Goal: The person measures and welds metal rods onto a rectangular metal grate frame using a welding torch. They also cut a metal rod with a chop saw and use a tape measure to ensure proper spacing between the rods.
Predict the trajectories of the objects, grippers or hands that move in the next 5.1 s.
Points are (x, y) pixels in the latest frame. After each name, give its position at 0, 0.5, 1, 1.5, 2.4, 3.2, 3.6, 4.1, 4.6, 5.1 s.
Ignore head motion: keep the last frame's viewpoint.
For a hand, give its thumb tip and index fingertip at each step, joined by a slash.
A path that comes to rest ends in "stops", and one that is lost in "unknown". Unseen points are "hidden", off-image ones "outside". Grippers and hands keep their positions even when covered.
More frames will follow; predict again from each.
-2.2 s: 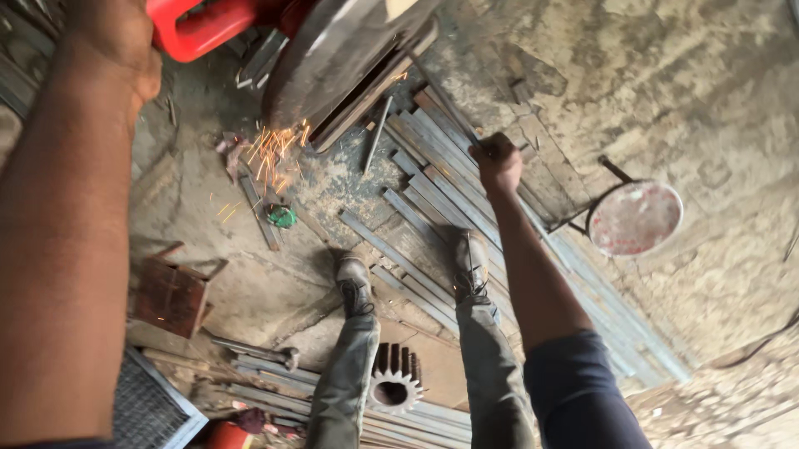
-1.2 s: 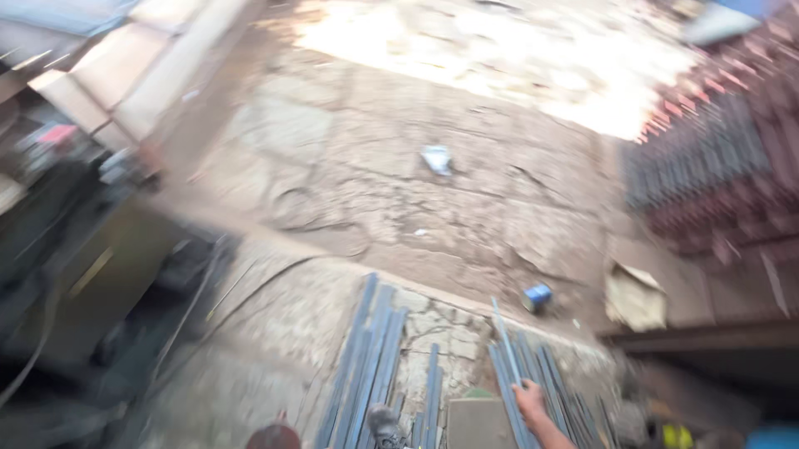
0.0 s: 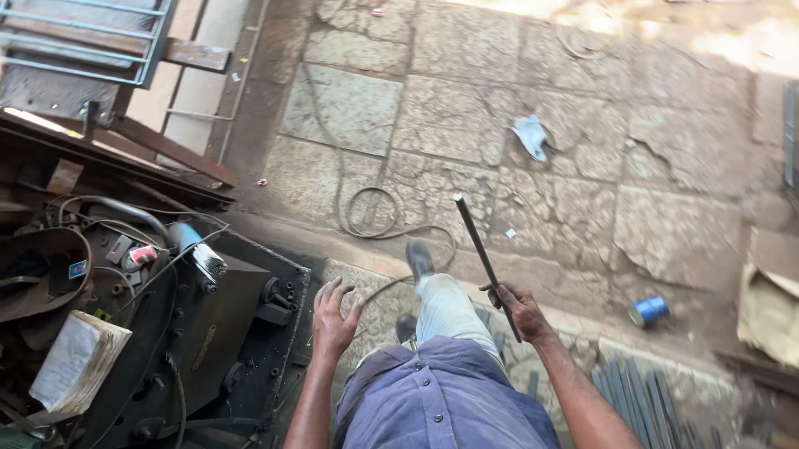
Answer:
cut steel rod: (488, 268) (449, 127) outside outside outside outside outside outside outside outside
left hand: (361, 301)/(350, 287) (347, 156)/(336, 150) outside outside outside outside outside outside outside outside
right hand: (499, 286)/(483, 290) (462, 138)/(456, 148) outside outside outside outside outside outside outside outside

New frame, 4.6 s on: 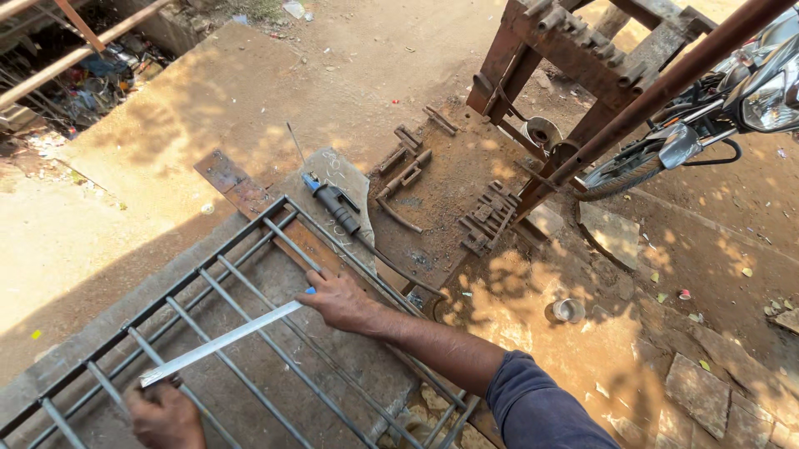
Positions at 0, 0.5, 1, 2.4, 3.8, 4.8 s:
white and blue tape measure: (312, 294) (275, 236) (264, 246) (289, 217) (257, 249) (285, 324)
left hand: (163, 373)/(158, 383) (231, 343)/(214, 357) (227, 346)/(225, 363) stops
right hand: (314, 300)/(299, 296) (277, 251)/(274, 246) (276, 250)/(258, 253) (303, 219)/(287, 224) (276, 250)/(262, 252) (306, 232)/(300, 214)

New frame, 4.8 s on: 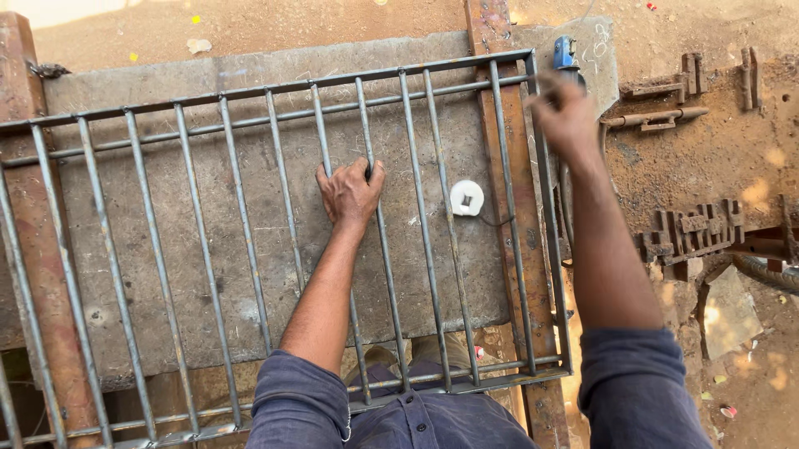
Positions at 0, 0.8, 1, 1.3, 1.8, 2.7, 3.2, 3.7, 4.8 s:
blue and black welding electrode holder: (567, 70) (486, 59) (439, 130) (431, 138) (429, 132) (430, 143) (431, 143) (432, 143) (582, 70)
right hand: (531, 110)/(539, 85) (501, 93)/(504, 51) (460, 152)/(448, 108) (448, 160)/(434, 117) (443, 155)/(436, 112) (444, 162)/(426, 126) (444, 160)/(426, 124) (443, 159)/(425, 123) (576, 107)/(592, 67)

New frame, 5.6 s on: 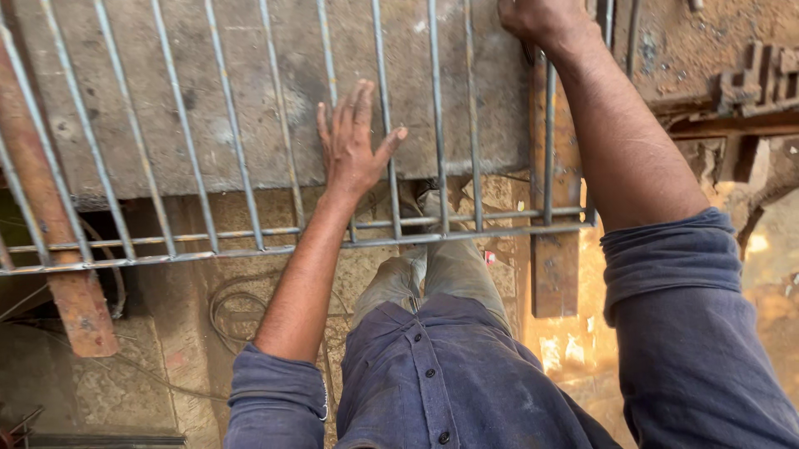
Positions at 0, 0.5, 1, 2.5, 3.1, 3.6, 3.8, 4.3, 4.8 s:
steel rod with brownish tint: (472, 94) (472, 94) (472, 94) (441, 66) (452, 72) stops
white and blue tape measure: (530, 17) (565, 62) (678, 72) outside outside outside outside outside outside
left hand: (405, 130)/(366, 80) (506, 83)/(509, 19) (471, 29)/(436, 3) outside outside stops

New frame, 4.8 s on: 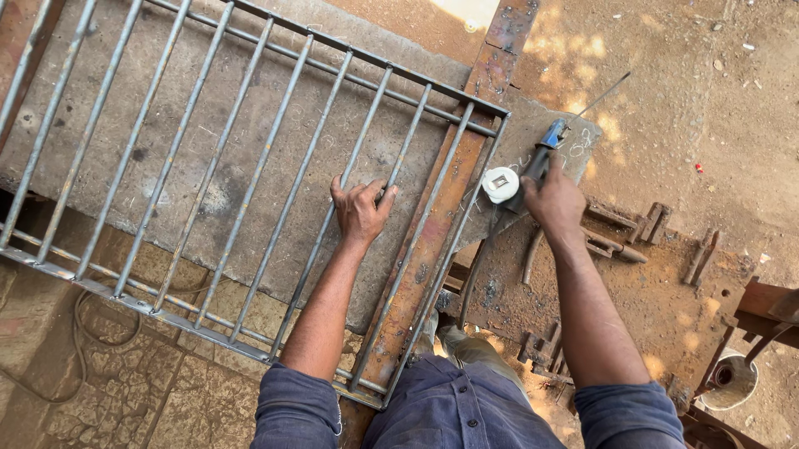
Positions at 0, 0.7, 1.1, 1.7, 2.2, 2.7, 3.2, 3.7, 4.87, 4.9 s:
blue and black welding electrode holder: (538, 165) (537, 144) (468, 164) (462, 166) (461, 165) (461, 164) (462, 164) (465, 163) (466, 161) (470, 158)
right hand: (526, 177)/(558, 153) (531, 171)/(553, 140) (472, 190)/(479, 149) (466, 189)/(473, 151) (464, 187)/(472, 150) (463, 185)/(472, 146) (465, 187)/(474, 149) (464, 184)/(474, 146) (471, 182)/(480, 142) (475, 181)/(485, 142)

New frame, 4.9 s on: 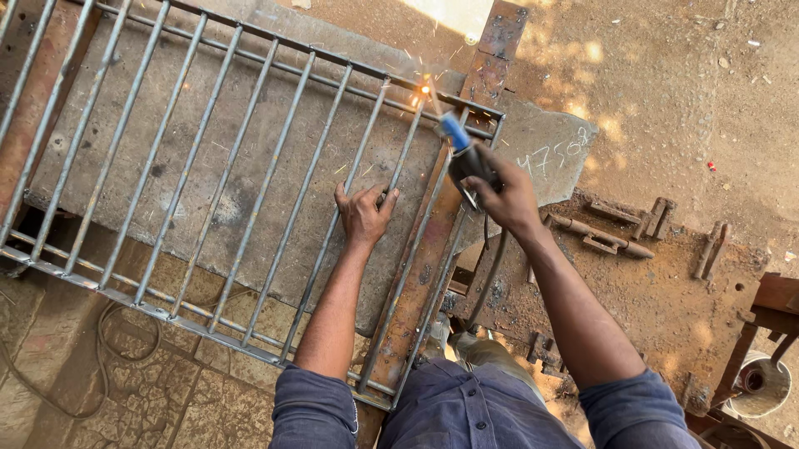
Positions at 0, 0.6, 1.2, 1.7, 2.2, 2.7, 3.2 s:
white and blue tape measure: hidden (496, 192) (496, 192) (496, 192) (496, 192) (499, 199) (511, 201)
blue and black welding electrode holder: (468, 160) (584, 185) (565, 135) (547, 137) (540, 143) stops
left hand: (396, 191)/(386, 186) (389, 205)/(382, 191) (375, 265)/(365, 250) (374, 266)/(364, 251) (388, 269)/(368, 257) (431, 258)/(414, 243) (427, 252)/(409, 240)
right hand: (473, 181)/(481, 143) (585, 219)/(609, 175) (561, 140)/(571, 129) (541, 159)/(556, 123) (509, 184)/(515, 157) (515, 194)/(513, 170) (519, 208)/(524, 172)

